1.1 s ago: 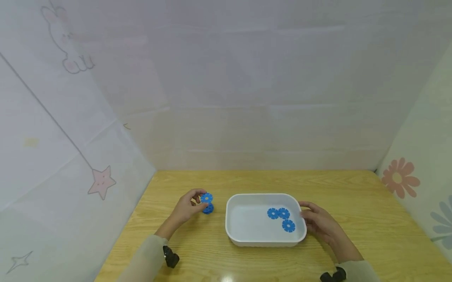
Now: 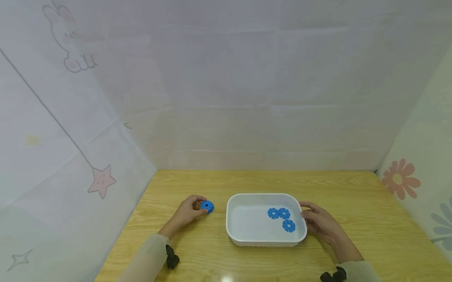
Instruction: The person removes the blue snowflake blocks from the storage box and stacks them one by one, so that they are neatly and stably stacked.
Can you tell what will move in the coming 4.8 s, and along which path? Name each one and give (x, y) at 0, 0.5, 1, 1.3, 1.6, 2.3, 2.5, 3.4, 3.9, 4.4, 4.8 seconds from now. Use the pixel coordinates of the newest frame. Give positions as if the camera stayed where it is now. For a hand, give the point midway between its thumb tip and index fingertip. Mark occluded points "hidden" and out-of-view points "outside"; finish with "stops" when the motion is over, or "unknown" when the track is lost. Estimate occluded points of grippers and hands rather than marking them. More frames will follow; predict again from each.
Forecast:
left hand: (201, 206) (202, 207) (201, 207) (201, 206) (200, 202) (228, 191) (238, 192) (265, 210) (266, 212) stops

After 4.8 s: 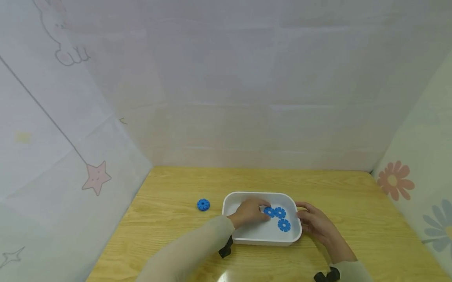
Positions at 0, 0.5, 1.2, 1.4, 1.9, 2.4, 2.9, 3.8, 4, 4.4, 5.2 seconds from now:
blue snowflake block: (269, 212) (269, 213) (268, 213) (268, 209) (257, 201) (241, 198) (224, 195) (205, 199) (203, 201) stops
left hand: (265, 213) (264, 215) (263, 215) (263, 211) (252, 202) (236, 199) (219, 197) (200, 199) (198, 201) stops

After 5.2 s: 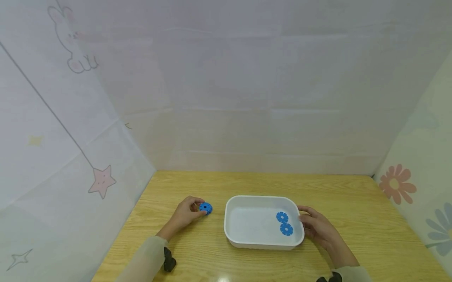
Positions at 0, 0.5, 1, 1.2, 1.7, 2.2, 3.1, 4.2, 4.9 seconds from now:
left hand: (200, 208) (200, 208) (200, 207) (199, 205) (210, 191) (240, 193) (271, 209) (282, 228) (284, 230)

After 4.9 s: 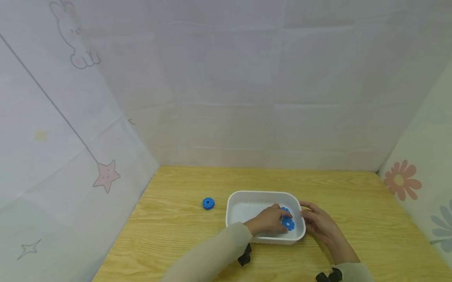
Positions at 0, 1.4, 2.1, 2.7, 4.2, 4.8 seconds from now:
blue snowflake block: (288, 224) (283, 214) (269, 203) (255, 201) (218, 197) (209, 200)
left hand: (285, 226) (279, 217) (265, 205) (251, 202) (215, 198) (205, 199)

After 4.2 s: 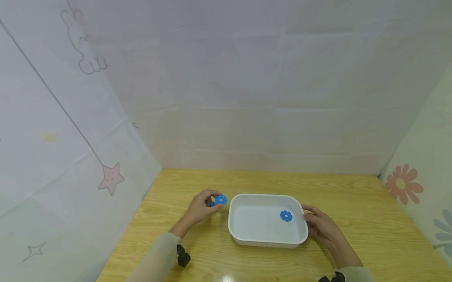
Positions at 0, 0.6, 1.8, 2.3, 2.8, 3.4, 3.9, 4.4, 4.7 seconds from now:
blue snowflake block: (220, 200) (211, 203) stops
left hand: (217, 200) (207, 202) (205, 204) (205, 204) (204, 188) (247, 189) (266, 199) (280, 213) (281, 215)

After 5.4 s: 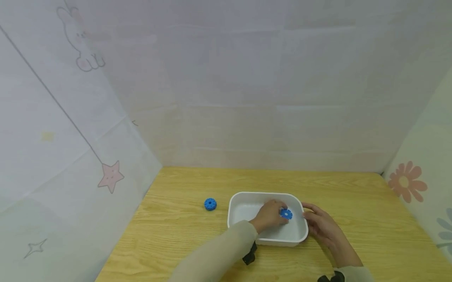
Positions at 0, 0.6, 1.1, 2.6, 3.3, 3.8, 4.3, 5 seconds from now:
blue snowflake block: (286, 214) (287, 216) (289, 217) (273, 204) (239, 192) (217, 190) (210, 197) (209, 201)
left hand: (282, 216) (282, 219) (284, 219) (268, 206) (235, 193) (213, 191) (205, 197) (205, 202)

